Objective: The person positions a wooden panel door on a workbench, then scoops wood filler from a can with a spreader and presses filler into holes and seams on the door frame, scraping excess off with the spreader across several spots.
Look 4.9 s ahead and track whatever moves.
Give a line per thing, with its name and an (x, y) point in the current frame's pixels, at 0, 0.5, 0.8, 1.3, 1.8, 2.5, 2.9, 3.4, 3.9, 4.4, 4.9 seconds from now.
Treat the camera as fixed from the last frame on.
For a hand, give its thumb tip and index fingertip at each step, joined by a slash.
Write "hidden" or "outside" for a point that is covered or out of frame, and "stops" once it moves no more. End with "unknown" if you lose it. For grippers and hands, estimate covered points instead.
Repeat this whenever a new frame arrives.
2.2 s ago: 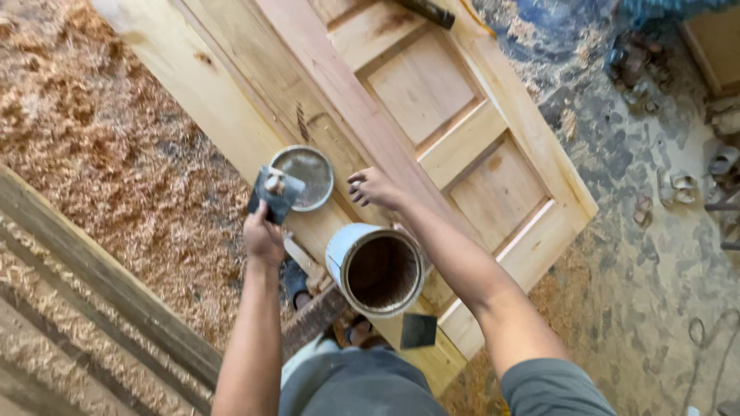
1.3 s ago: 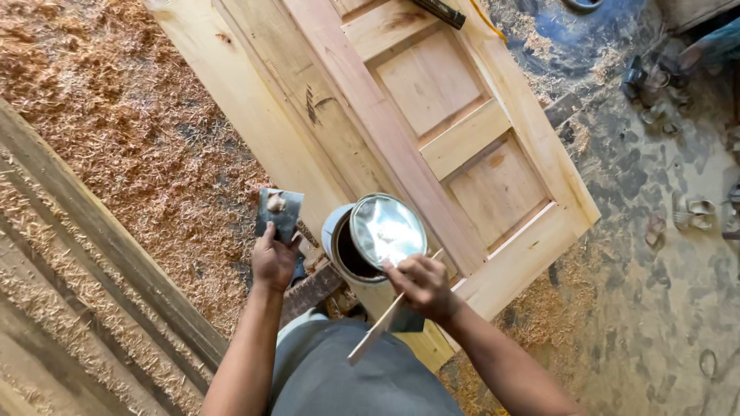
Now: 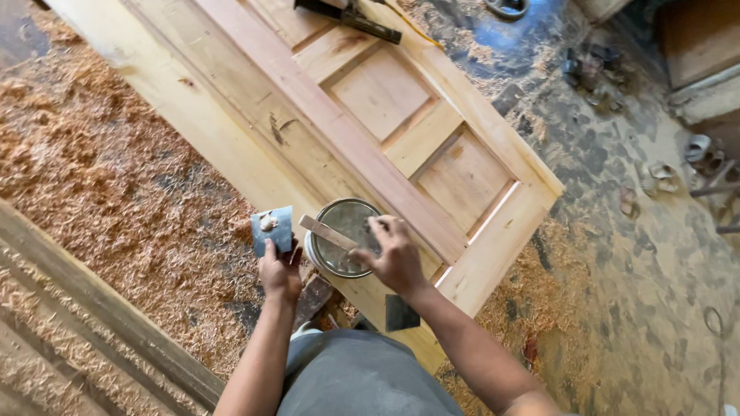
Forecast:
red and white filler can: (342, 242) (332, 226) (309, 148) (307, 125) (307, 138) stops
round metal can lid: (348, 237) (333, 223) (308, 142) (304, 115) (311, 127) stops
wooden stirring stick: (341, 240) (335, 237) (310, 157) (306, 132) (311, 137) stops
square metal spreader with filler blob: (273, 231) (273, 219) (252, 139) (250, 118) (319, 243) (345, 249) stops
plain dark metal spreader: (402, 312) (402, 312) (402, 312) (402, 312) (402, 312) (402, 312) (413, 319) (546, 375) (567, 369) (561, 367) (523, 365)
reddish-brown hardener tube: (393, 241) (393, 241) (393, 241) (393, 241) (382, 239) (340, 303) (380, 325) (468, 374) (488, 374) (501, 373) (483, 353)
left hand: (264, 238)/(277, 231) (270, 235)/(282, 234) (244, 144)/(258, 136) (242, 122)/(254, 113) (311, 249)/(315, 246) (352, 305)/(350, 296) (388, 328)/(390, 318) (477, 374)/(480, 375) (494, 378)/(496, 378) (505, 378)/(508, 374) (484, 359)/(475, 358)
right hand: (352, 254)/(375, 218) (357, 225)/(361, 205) (335, 143)/(337, 133) (337, 120)/(339, 118) (383, 250)/(394, 233) (354, 333)/(366, 313) (412, 326)/(413, 318) (537, 362)/(532, 362) (547, 353)/(536, 349) (543, 350)/(524, 343) (515, 346)/(503, 340)

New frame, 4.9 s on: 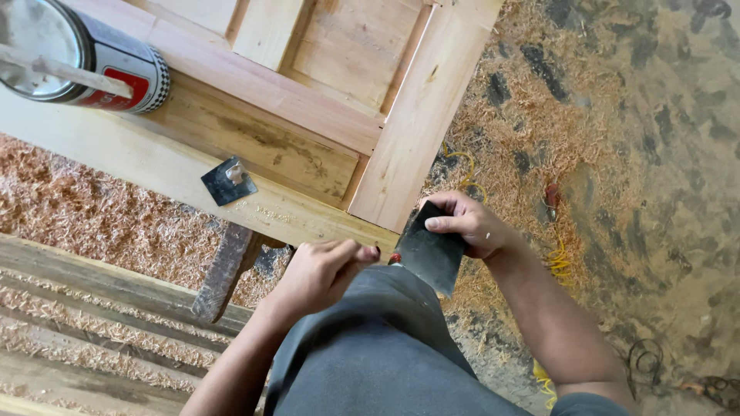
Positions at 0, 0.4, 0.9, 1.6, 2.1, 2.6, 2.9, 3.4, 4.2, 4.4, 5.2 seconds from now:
square metal spreader with filler blob: (229, 181) (229, 181) (229, 181) (229, 181) (229, 181) (229, 181) (249, 177) (255, 197) (364, 259) (363, 272) (369, 310)
plain dark metal spreader: (430, 248) (389, 245) (317, 252) (312, 246) (327, 239) (374, 267) (379, 264) (418, 280) (376, 291) (376, 285) (379, 337)
reddish-brown hardener tube: (367, 254) (291, 248) (244, 254) (175, 148) (40, 16) (17, 78) (17, 78) (17, 78) hidden hidden hidden
left hand: (365, 261)/(357, 262) (295, 227)/(311, 236) (265, 225)/(289, 233) (195, 144)/(190, 141) (54, 5)/(67, 10) (218, 176)/(209, 157) (257, 193)/(234, 161) (256, 204)/(258, 192) (359, 261)/(361, 245) (358, 269)/(361, 255) (361, 300)/(371, 288)
right hand: (430, 226)/(418, 223) (398, 227)/(387, 218) (340, 236)/(345, 235) (339, 233)/(334, 223) (352, 226)/(348, 218) (394, 256)/(395, 245) (398, 255)/(398, 243) (434, 274)/(434, 260) (406, 270)/(382, 267) (406, 271)/(390, 267) (409, 307)/(392, 304)

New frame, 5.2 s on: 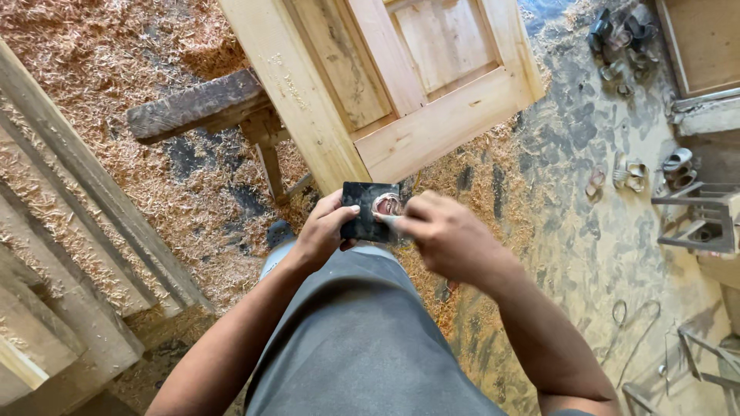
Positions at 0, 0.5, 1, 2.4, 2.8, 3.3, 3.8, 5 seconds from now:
square metal spreader with filler blob: (370, 211) (379, 213) (432, 177) (402, 147) (379, 130) (391, 100) (405, 108) (400, 99)
plain dark metal spreader: (391, 221) (404, 206) (463, 166) (431, 135) (442, 121) (450, 76) (455, 96) (472, 91)
left hand: (357, 207)/(370, 205) (365, 209)/(377, 204) (410, 177)/(418, 172) (389, 144)/(395, 139) (360, 127)/(368, 129) (367, 110)/(373, 107) (384, 107)/(392, 107) (380, 104)/(385, 103)
right hand: (411, 225)/(397, 216) (419, 221)/(403, 218) (478, 183)/(469, 163) (439, 138)/(427, 130) (447, 118)/(433, 111) (469, 83)/(457, 78) (458, 99)/(447, 97) (486, 84)/(471, 84)

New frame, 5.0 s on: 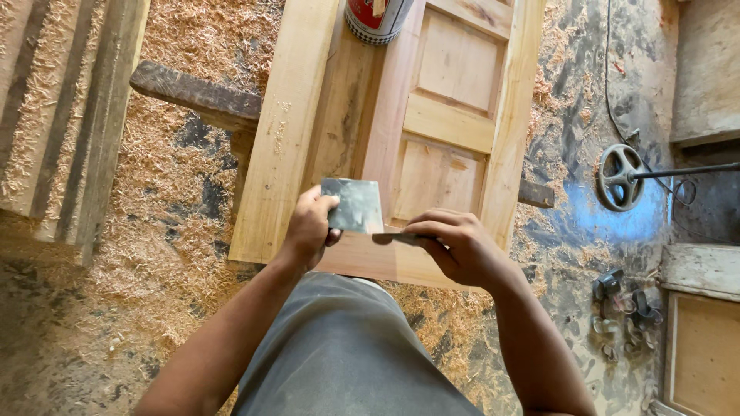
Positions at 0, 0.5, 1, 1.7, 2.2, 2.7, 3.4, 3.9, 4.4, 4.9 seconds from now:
square metal spreader with filler blob: (351, 205) (354, 208) (351, 209) (365, 209) (357, 208) (361, 208) (361, 198) (359, 190) (363, 215) (342, 180)
plain dark metal spreader: (402, 238) (419, 219) (401, 245) (417, 206) (400, 218) (413, 201) (398, 204) (428, 192) (399, 205) (415, 212)
left hand: (337, 197)/(340, 200) (328, 203)/(338, 197) (336, 199)/(342, 200) (346, 197)/(362, 195) (335, 199)/(346, 193) (341, 196)/(358, 187) (334, 191)/(340, 191) (335, 181)/(345, 178) (348, 196)/(358, 200) (324, 173)/(327, 172)
right hand: (416, 241)/(405, 232) (435, 235)/(426, 228) (415, 243)/(402, 234) (435, 213)/(429, 204) (417, 225)/(410, 217) (433, 215)/(427, 205) (411, 223)/(403, 211) (442, 207)/(436, 193) (416, 212)/(404, 203) (432, 216)/(421, 205)

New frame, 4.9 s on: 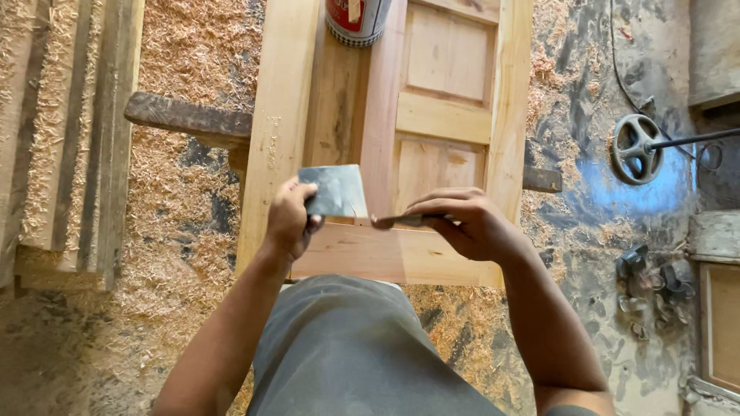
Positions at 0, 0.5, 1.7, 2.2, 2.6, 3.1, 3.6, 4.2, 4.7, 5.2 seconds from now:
square metal spreader with filler blob: (333, 191) (340, 184) (332, 197) (341, 237) (336, 230) (262, 226) (230, 256) (242, 261) (239, 269) (253, 263)
plain dark metal spreader: (405, 220) (413, 214) (393, 239) (392, 263) (388, 258) (389, 236) (395, 221) (381, 224) (365, 236) (321, 235)
left hand: (314, 185)/(317, 184) (320, 183)/(333, 171) (306, 195)/(317, 188) (323, 219)/(340, 217) (319, 217)/(331, 213) (244, 230)/(251, 216) (211, 261)/(223, 243) (220, 264)/(233, 250) (218, 271)/(230, 257) (233, 268)/(243, 255)
right hand: (422, 221)/(409, 212) (424, 230)/(415, 222) (407, 245)/(392, 235) (402, 249)/(393, 240) (396, 247)/(390, 241) (392, 233)/(387, 226) (401, 217)/(398, 213) (385, 227)/(384, 223) (370, 239)/(365, 229) (338, 235)/(324, 228)

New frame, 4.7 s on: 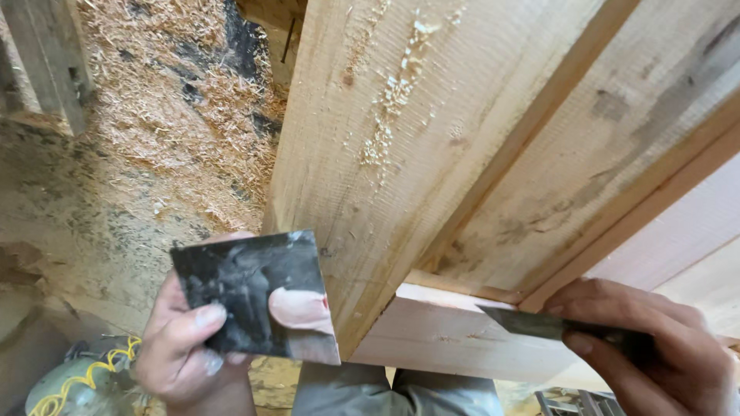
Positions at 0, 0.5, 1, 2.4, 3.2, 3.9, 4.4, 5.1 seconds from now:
square metal spreader with filler blob: (256, 296) (286, 286) (313, 288) (386, 275) (387, 279) (284, 228) (300, 240) (300, 242)
plain dark metal spreader: (561, 328) (463, 308) (574, 326) (496, 381) (558, 371) (462, 307) (441, 287) (446, 335)
left hand: (205, 313)/(239, 246) (241, 307)/(267, 250) (272, 303)/(300, 245) (351, 263)/(377, 250) (353, 284)/(381, 243) (256, 256)/(260, 203) (279, 275)/(273, 209) (280, 275)/(272, 209)
right hand: (571, 340)/(569, 313) (506, 328)/(480, 305) (596, 321)/(604, 319) outside/(501, 387) (574, 381)/(571, 363) (498, 328)/(481, 308) (464, 304)/(445, 282) (482, 341)/(450, 326)

